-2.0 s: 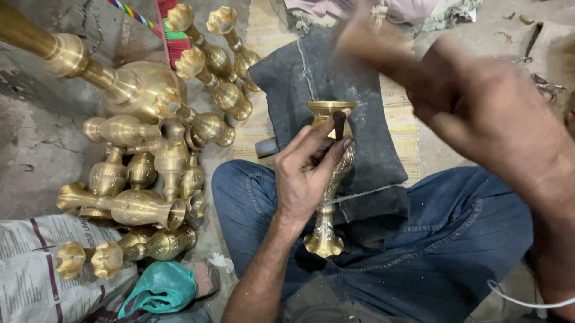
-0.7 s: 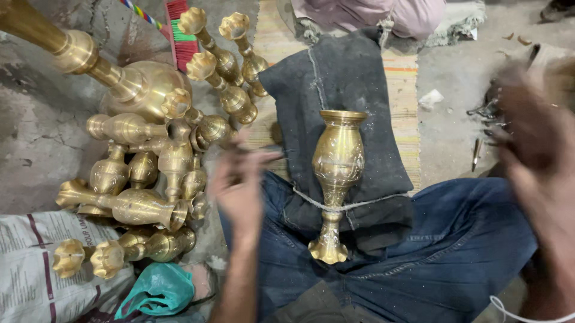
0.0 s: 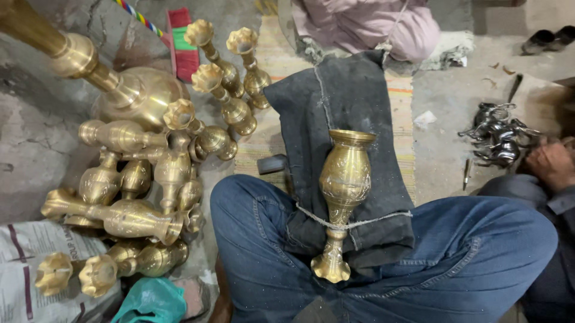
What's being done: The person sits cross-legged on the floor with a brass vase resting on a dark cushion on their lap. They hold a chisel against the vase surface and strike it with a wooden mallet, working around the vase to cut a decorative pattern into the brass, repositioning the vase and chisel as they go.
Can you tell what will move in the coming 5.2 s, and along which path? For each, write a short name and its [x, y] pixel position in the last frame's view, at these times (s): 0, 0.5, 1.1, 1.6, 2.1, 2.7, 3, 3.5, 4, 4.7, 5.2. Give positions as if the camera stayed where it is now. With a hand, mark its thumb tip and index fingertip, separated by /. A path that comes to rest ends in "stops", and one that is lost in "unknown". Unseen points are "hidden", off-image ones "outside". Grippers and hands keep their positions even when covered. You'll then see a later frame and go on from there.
engraved brass vase: [342, 200] [342, 200] [342, 200] [342, 200] [329, 196] [324, 202] [321, 201] [323, 185] [322, 177] [320, 183] [320, 183]
small steel chisel: hidden hidden hidden [238, 196] [285, 130] [272, 138] [256, 151] [267, 163] [289, 154] hidden hidden
wooden mallet stick: hidden hidden hidden [469, 185] [403, 195] [400, 186] [414, 158] [367, 116] [354, 103] [398, 126] [392, 137]
dark grey cushion: [346, 157] [346, 157] [346, 157] [346, 157] [340, 163] [334, 169] [340, 173] stops
left hand: [248, 247]/[246, 242] [244, 251]/[243, 248] [209, 233]/[208, 225] [241, 198]/[241, 181] [290, 117]/[303, 110] [276, 130]/[283, 132] [260, 154]/[266, 147] [282, 173]/[278, 163] [299, 166]/[298, 147] [325, 164]/[316, 156] [317, 168]/[306, 158]
right hand: [507, 151]/[509, 152] [509, 159]/[510, 159] [506, 148]/[513, 143] [445, 160]/[430, 159] [383, 153]/[376, 179] [380, 161]/[383, 176] [385, 168]/[405, 153] [348, 137]/[364, 120] [334, 122]/[349, 101] [397, 144]/[377, 97] [403, 147]/[397, 109]

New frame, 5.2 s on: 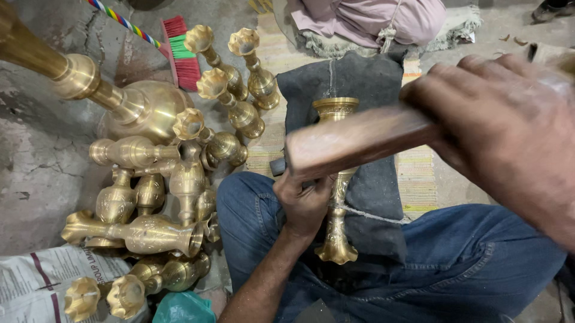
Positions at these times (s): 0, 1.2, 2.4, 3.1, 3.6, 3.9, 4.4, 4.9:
wooden mallet stick: [413, 124] [410, 125] [410, 123] [414, 123] [418, 124] [419, 121] [427, 104] [422, 124]
left hand: [334, 164]/[322, 155] [338, 163]/[325, 153] [339, 162]/[327, 152] [342, 162]/[331, 150] [340, 160]/[330, 153] [342, 162]/[332, 147] [343, 161]/[333, 138] [343, 160]/[339, 144]
right hand: [427, 134]/[417, 94] [429, 128]/[428, 100] [434, 131]/[437, 102] [432, 122]/[428, 98] [442, 123]/[436, 101] [437, 127]/[439, 98] [438, 133]/[442, 107] [437, 134]/[439, 98]

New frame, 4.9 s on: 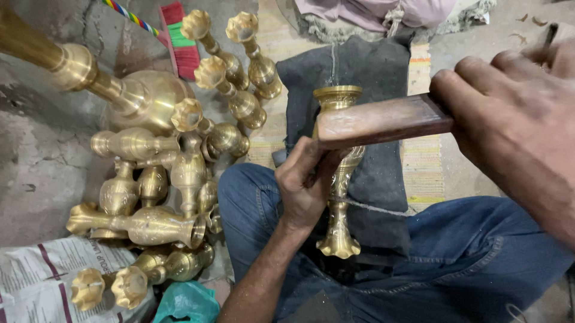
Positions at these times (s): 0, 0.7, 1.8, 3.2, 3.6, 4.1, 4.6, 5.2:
small steel chisel: [330, 142] [333, 142] hidden [345, 139] [342, 140] [342, 133] [343, 135] [344, 138]
wooden mallet stick: [429, 113] [432, 98] [414, 104] [432, 98] [423, 104] [417, 94] [425, 110] [415, 101]
right hand: [445, 123]/[448, 85] [446, 125]/[449, 89] [411, 111]/[414, 86] [439, 88]/[441, 71] [416, 105]/[434, 83] [426, 105]/[439, 90] [429, 101]/[436, 89] [421, 107]/[433, 89]

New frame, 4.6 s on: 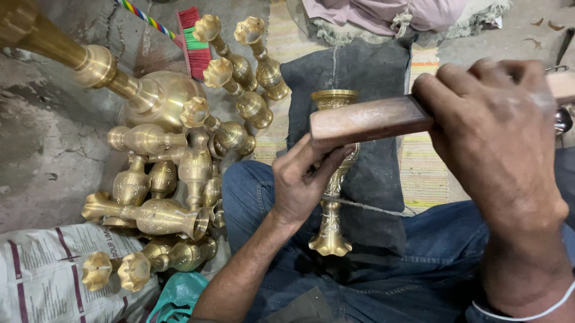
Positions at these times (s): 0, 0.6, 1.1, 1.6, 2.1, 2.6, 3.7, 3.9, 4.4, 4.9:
small steel chisel: [341, 135] [342, 138] [343, 139] [344, 137] hidden hidden [349, 115] [346, 110] [350, 113] [348, 117]
wooden mallet stick: [422, 112] [412, 103] [411, 104] [428, 77] [404, 112] [403, 112] [416, 82] [418, 79] [419, 86] [422, 92]
left hand: [349, 152]/[345, 136] [347, 155]/[343, 130] [347, 154]/[344, 137] [346, 156]/[344, 129] [346, 157]/[342, 142] [341, 162]/[341, 143] [353, 136]/[346, 109] [349, 135]/[341, 109] [351, 137]/[349, 110] [349, 139]/[345, 113]
right hand: [426, 103]/[432, 91] [418, 108]/[429, 91] [416, 110]/[427, 88] [400, 112]/[412, 85] [399, 115]/[412, 90] [388, 115]/[404, 88] [409, 88]/[419, 60] [418, 91]/[423, 60] [416, 103]/[432, 76] [415, 98]/[429, 72]

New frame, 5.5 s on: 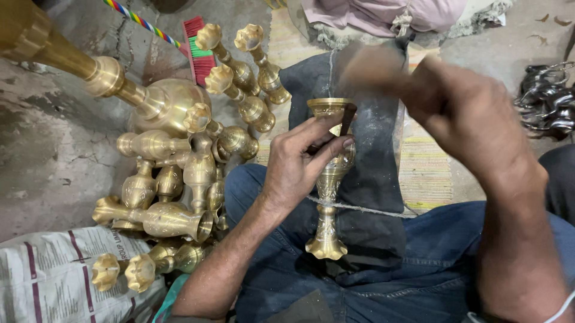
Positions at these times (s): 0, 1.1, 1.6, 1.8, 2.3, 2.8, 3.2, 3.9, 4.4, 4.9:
small steel chisel: [347, 120] [347, 124] [345, 132] [345, 129] [349, 128] [345, 127] [347, 131] [349, 127] [350, 137] [353, 130]
wooden mallet stick: [409, 83] [414, 91] [426, 105] [421, 103] [422, 99] [428, 78] [423, 83] [416, 84] [426, 110] [427, 100]
left hand: [347, 144]/[344, 116] [345, 147]/[341, 117] [347, 150]/[343, 123] [347, 151]/[346, 122] [349, 149]/[343, 121] [344, 149]/[341, 119] [346, 154]/[345, 124] [348, 152]/[346, 122] [353, 155]/[346, 136] [352, 155]/[351, 123]
right hand: [406, 107]/[420, 75] [413, 105]/[433, 89] [427, 106]/[441, 91] [419, 110]/[435, 88] [415, 103]/[433, 89] [413, 107]/[434, 86] [415, 108]/[433, 91] [418, 106]/[440, 97] [429, 109]/[442, 99] [429, 103]/[443, 87]

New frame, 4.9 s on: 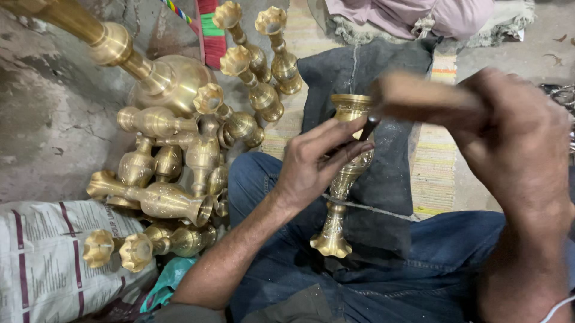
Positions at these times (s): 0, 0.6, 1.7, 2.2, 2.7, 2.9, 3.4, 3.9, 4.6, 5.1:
small steel chisel: [368, 128] [368, 132] [369, 135] [367, 131] [365, 134] [365, 134] [355, 142] [357, 139] hidden hidden
wooden mallet stick: [449, 106] [445, 110] [449, 95] [447, 108] [446, 92] [446, 95] [445, 115] [463, 87] [437, 126] [441, 124]
left hand: [364, 153]/[367, 121] [365, 156]/[365, 127] [363, 157]/[365, 126] [362, 154]/[364, 121] [359, 158]/[360, 127] [361, 158]/[361, 127] [357, 156]/[355, 135] [355, 158]/[356, 130] [361, 160]/[362, 140] [358, 160]/[364, 138]
right hand: [451, 109]/[469, 94] [445, 119]/[467, 105] [436, 117]/[453, 103] [437, 112]/[465, 100] [437, 120]/[450, 108] [438, 116]/[456, 111] [458, 108]/[469, 108] [437, 124]/[453, 108] [437, 123]/[454, 106] [444, 120]/[454, 108]

